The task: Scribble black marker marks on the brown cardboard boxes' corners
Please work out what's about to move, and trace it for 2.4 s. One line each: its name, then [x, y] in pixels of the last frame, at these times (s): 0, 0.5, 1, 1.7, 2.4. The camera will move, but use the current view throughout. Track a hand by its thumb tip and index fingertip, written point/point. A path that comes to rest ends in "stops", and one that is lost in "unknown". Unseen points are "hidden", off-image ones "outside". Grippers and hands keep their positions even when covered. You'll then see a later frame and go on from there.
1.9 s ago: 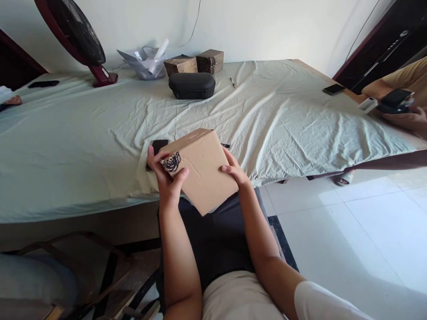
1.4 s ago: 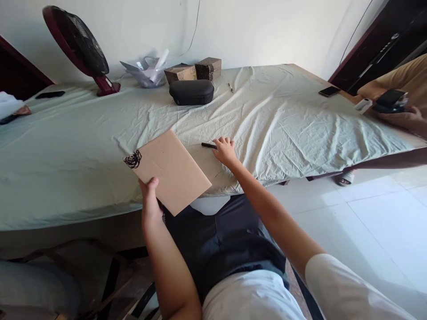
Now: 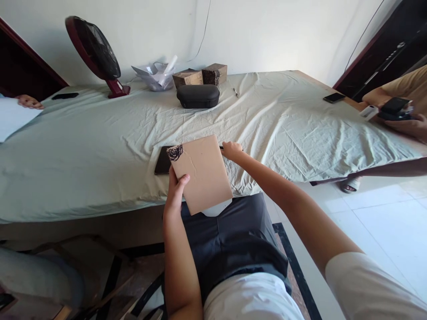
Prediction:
black marker pen: [223, 148] [232, 129] [189, 137] [201, 146] [185, 147]
left hand: [188, 174]/[180, 159] [191, 174]/[183, 158] [195, 168]/[183, 156] [196, 168]/[186, 158] [198, 169]/[186, 156]
right hand: [219, 149]/[224, 148] [229, 126]/[222, 128] [191, 134]/[183, 132] [199, 160]/[200, 157] [195, 153]/[196, 155]

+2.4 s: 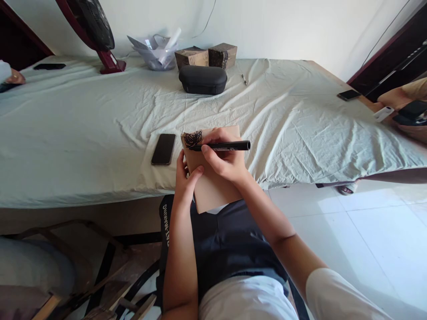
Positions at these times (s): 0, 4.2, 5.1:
brown cardboard box with scribbled corner: [212, 172] [194, 159] [192, 151]
right hand: [202, 146]/[203, 148] [211, 162]/[206, 136] [210, 154]/[221, 143]

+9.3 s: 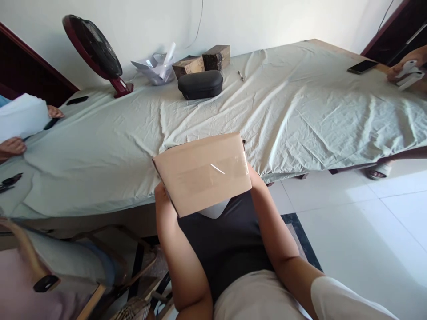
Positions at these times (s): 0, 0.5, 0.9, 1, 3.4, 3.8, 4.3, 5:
brown cardboard box with scribbled corner: [202, 173] [203, 160] [195, 157] [195, 159] [206, 161] [200, 173] [204, 173] [205, 170]
right hand: [230, 150]/[216, 157] [237, 174]/[219, 139] [225, 166]/[220, 142] [222, 168]/[221, 140] [226, 176]/[219, 164] [220, 173]/[209, 163] [225, 164]/[212, 154] [227, 160]/[219, 147]

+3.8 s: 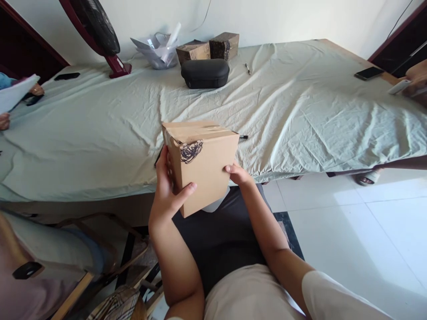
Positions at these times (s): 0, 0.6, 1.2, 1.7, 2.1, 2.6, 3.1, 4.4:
black marker pen: [242, 137] [242, 137] [242, 137] [242, 137] [237, 134] [232, 131] [220, 130] [244, 115]
left hand: [198, 182]/[167, 144] [188, 167]/[172, 145] [189, 162]/[179, 146] [186, 163]/[179, 148] [184, 164]/[177, 150] [186, 165]/[178, 151] [188, 170]/[178, 150] [187, 176]/[171, 149]
right hand: [222, 167]/[210, 156] [228, 158]/[214, 147] [230, 154]/[221, 140] [241, 145]/[239, 138] [227, 135]/[225, 135] [227, 135]/[226, 134] [233, 138]/[220, 123] [213, 111]/[214, 106]

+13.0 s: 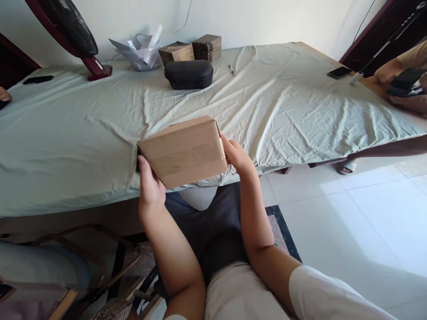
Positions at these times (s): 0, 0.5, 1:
brown cardboard box with scribbled corner: [184, 153] [187, 152] [198, 143]
left hand: [140, 153]/[158, 141] [136, 144]/[164, 143] [169, 161]/[173, 141]
right hand: [214, 128]/[216, 154] [212, 127]/[216, 152] [217, 133]/[218, 132]

